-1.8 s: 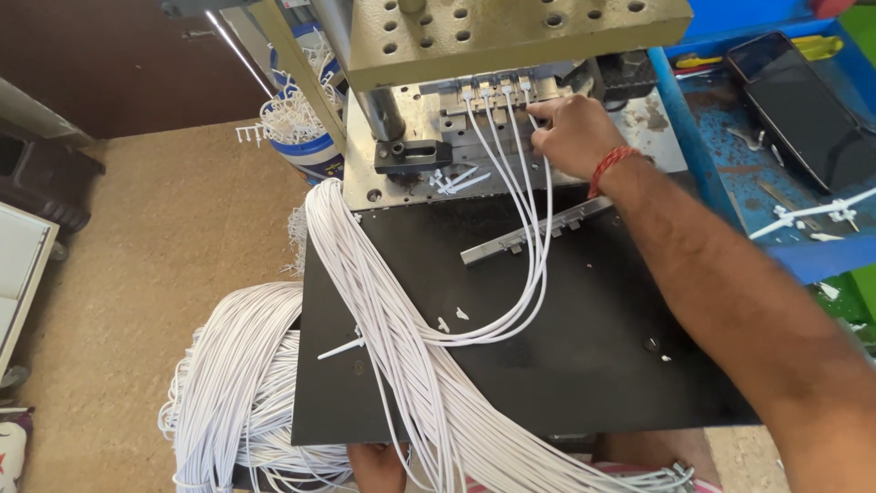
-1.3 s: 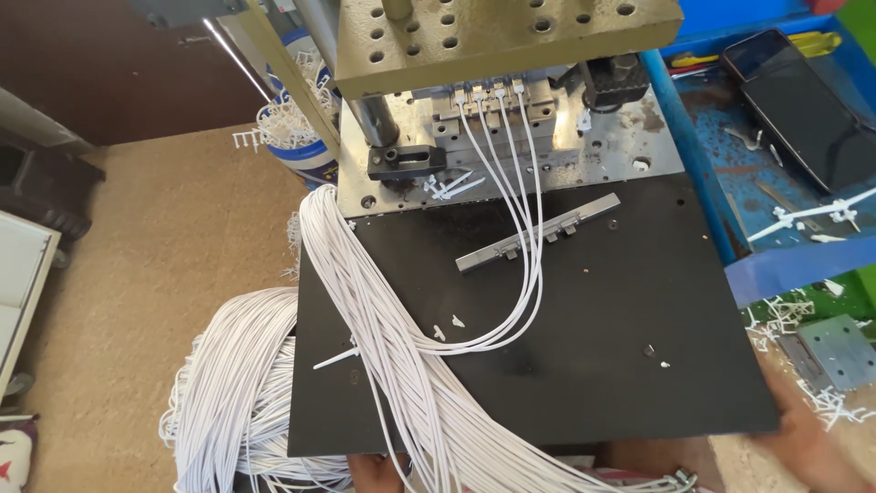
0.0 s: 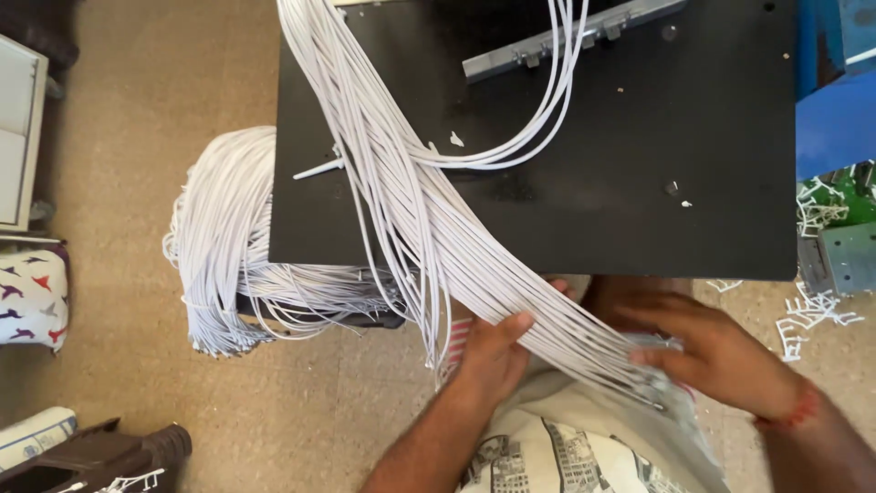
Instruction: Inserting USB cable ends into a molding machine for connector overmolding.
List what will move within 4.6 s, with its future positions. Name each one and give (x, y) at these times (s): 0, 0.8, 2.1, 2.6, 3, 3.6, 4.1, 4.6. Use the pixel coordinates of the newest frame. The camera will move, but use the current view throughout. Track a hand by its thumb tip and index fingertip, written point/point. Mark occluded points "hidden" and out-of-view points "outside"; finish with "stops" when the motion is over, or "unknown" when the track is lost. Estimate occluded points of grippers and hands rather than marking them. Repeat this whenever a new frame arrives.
metal jig bar: (572, 37) (572, 37) (572, 37) (572, 37) (700, 27) (700, 65) (683, 67) (684, 64)
long bundle of white cables: (418, 205) (428, 214) (372, 117) stops
small bunch of white USB cables: hidden (592, 333) (711, 185) (683, 200) (689, 195) (695, 241) (677, 248) (686, 214)
left hand: (526, 321)/(541, 280) (545, 317)/(535, 289) (682, 293)/(661, 229) (671, 52)/outside (659, 51)/(656, 46) (622, 143)/(657, 73) (623, 140)/(653, 72) (622, 136)/(654, 70)
right hand: (626, 366)/(610, 320) (588, 332)/(574, 323) (784, 106)/(731, 87) (716, 67)/(677, 78) (722, 71)/(701, 75) (680, 146)/(692, 140) (658, 147)/(685, 152) (815, 62)/(781, 36)

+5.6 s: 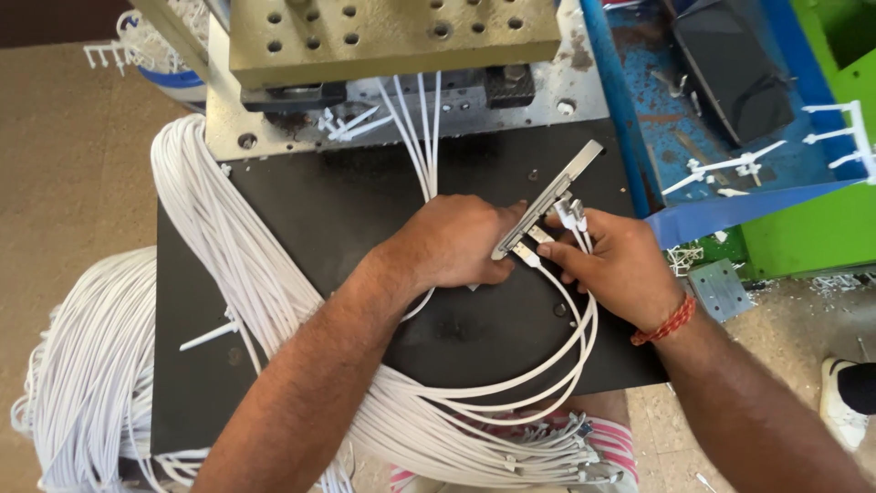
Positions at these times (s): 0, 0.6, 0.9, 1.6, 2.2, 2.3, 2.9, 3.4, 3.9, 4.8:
metal jig bar: (539, 208) (535, 204) (534, 207) (532, 204) (531, 206) (534, 204) (544, 194) (565, 199) stops
small bunch of white USB cables: (578, 342) (580, 337) (580, 335) (576, 331) (576, 325) (577, 327) (574, 316) stops
single white USB cable: hidden hidden hidden (592, 270) (599, 265) (602, 267) (597, 473) (592, 394) (587, 394) (574, 398)
left hand: (499, 269)/(517, 203) (494, 264)/(514, 199) (493, 266)/(512, 200) (492, 265)/(515, 203) (492, 263)/(517, 200) (493, 264)/(517, 199) (512, 248)/(515, 178) (620, 476)/(588, 391) (585, 403)/(602, 408) (575, 401)/(583, 403)
right hand: (549, 247)/(554, 233) (569, 229)/(575, 226) (565, 229)/(578, 232) (579, 231)/(573, 196) (610, 220)/(595, 207) (612, 221)/(596, 211) (651, 410)/(617, 396) (611, 393)/(591, 412) (599, 394)/(585, 409) (588, 393)/(581, 414)

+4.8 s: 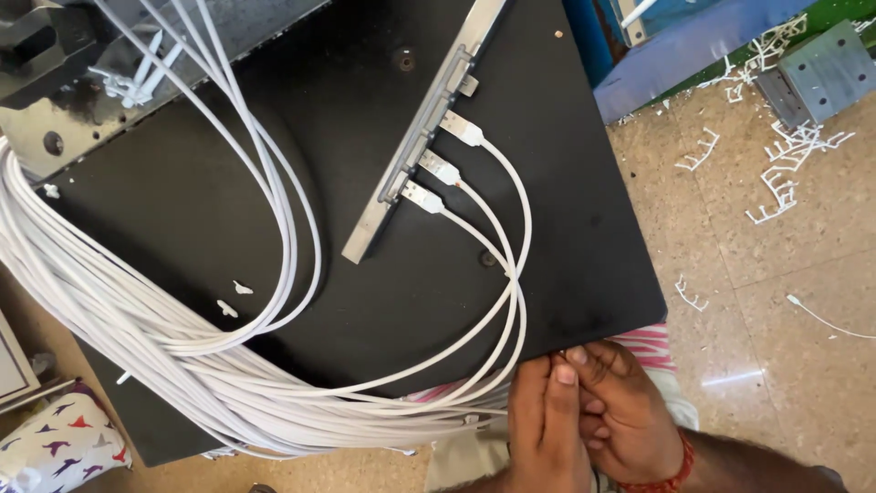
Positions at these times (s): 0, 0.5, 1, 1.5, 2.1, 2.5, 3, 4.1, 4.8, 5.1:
single white USB cable: (561, 357) (576, 399) (569, 360) (563, 359) (583, 405) (357, 446) (337, 445) hidden hidden hidden
single white USB cable: hidden hidden hidden hidden hidden hidden hidden (554, 414) (566, 402) (580, 411)
left hand: (557, 367)/(575, 360) (561, 363)/(592, 357) (543, 371)/(577, 367) (550, 356)/(566, 378) (559, 386)/(577, 398) (459, 474)/(425, 428) outside (358, 480)/(333, 454) outside/(461, 447) outside/(508, 459)
right hand: (581, 348)/(571, 375) (582, 363)/(549, 368) (590, 354)/(578, 391) (586, 348)/(583, 394) (601, 390)/(582, 416) (539, 389)/(517, 362) (514, 390)/(493, 360) (620, 447)/(591, 410) (578, 421)/(561, 391) (602, 422)/(596, 401)

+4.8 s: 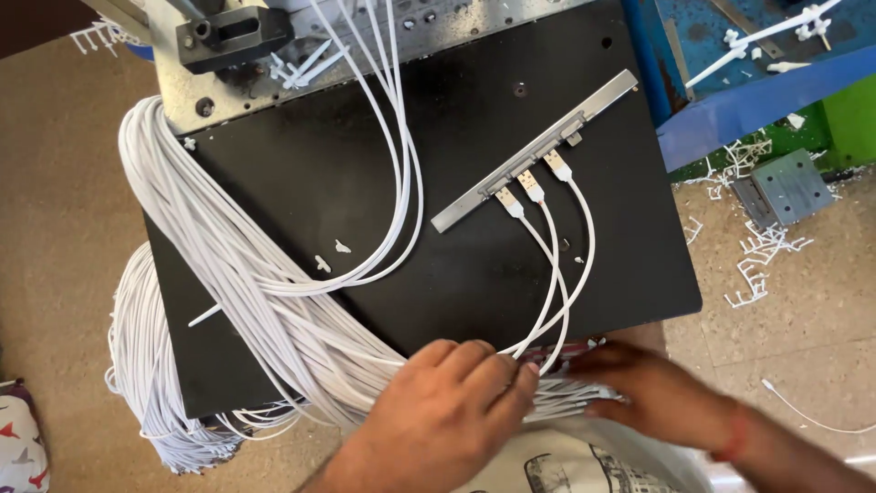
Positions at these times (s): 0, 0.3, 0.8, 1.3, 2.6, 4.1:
single white USB cable: (582, 400) (596, 405) (650, 312) (638, 369) (667, 412) (555, 369)
left hand: (519, 412)/(528, 365) (548, 429)/(567, 377) (604, 372)/(602, 320) (533, 239)/(551, 202) (657, 366)/(643, 366) (531, 433)/(541, 416)
right hand: (593, 418)/(577, 390) (616, 415)/(611, 396) (684, 286)/(653, 268) (685, 326)/(654, 303) (670, 376)/(683, 375) (639, 335)/(635, 282)

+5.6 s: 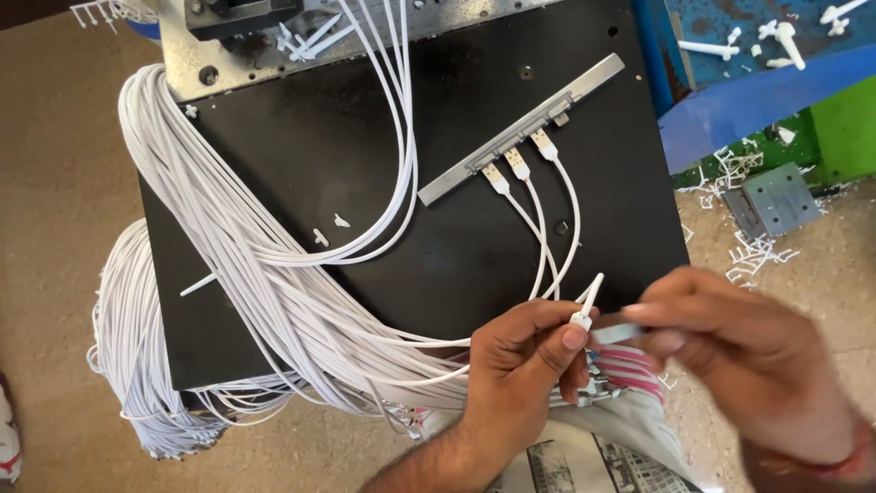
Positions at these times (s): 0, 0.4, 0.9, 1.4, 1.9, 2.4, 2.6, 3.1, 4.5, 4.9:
metal jig bar: (521, 129) (521, 129) (521, 129) (521, 129) (521, 129) (521, 129) (521, 129) (521, 129) (551, 113) (547, 117)
single white USB cable: (593, 290) (603, 286) (606, 286) (605, 285) (608, 293) (600, 297) (609, 296) (605, 300) (646, 232) (645, 201)
thin metal blade: (616, 333) (617, 327) (598, 325) (585, 322) (591, 335) (602, 342) (585, 337) hidden hidden hidden
left hand: (575, 331)/(592, 320) (596, 339)/(603, 324) (597, 340)/(607, 333) (594, 342)/(600, 343) (593, 349)/(603, 350) (587, 348)/(597, 348) (596, 352)/(605, 349) (598, 353)/(600, 339) (474, 178)/(498, 131) (482, 180)/(504, 136)
right hand: (666, 336)/(637, 301) (651, 337)/(636, 307) (628, 342)/(632, 317) (614, 344)/(618, 322) (617, 360)/(616, 329) (623, 361)/(622, 332) (620, 361)/(616, 331) (788, 120)/(798, 111) (672, 136)/(650, 144) (633, 120)/(621, 96)

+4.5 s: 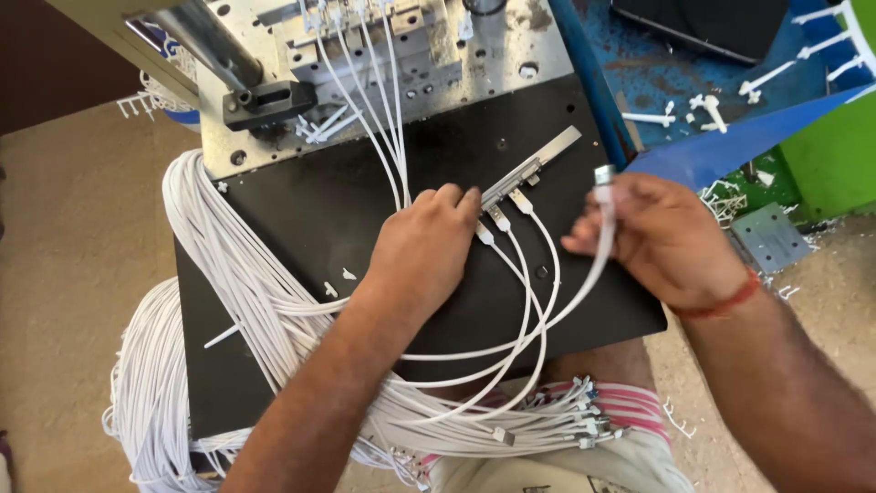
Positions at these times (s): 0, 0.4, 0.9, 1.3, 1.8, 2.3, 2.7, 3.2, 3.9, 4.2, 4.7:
metal jig bar: (517, 175) (514, 179) (504, 177) (495, 180) (489, 196) (458, 231) stops
small bunch of white USB cables: (537, 315) (537, 315) (537, 315) (537, 315) (532, 300) (546, 290) stops
single white USB cable: (594, 271) (597, 245) (584, 258) (578, 254) (539, 261) (516, 284) stops
left hand: (457, 231)/(475, 191) (464, 232)/(480, 195) (457, 231)/(468, 201) (452, 232)/(462, 200) (460, 229)/(455, 174) (423, 166)/(358, 123) (427, 169)/(363, 124) (431, 169)/(370, 120) stops
right hand: (617, 191)/(602, 198) (588, 178)/(577, 159) (560, 193)/(560, 187) (555, 178)/(556, 193) (526, 149)/(547, 137) outside outside outside outside outside outside

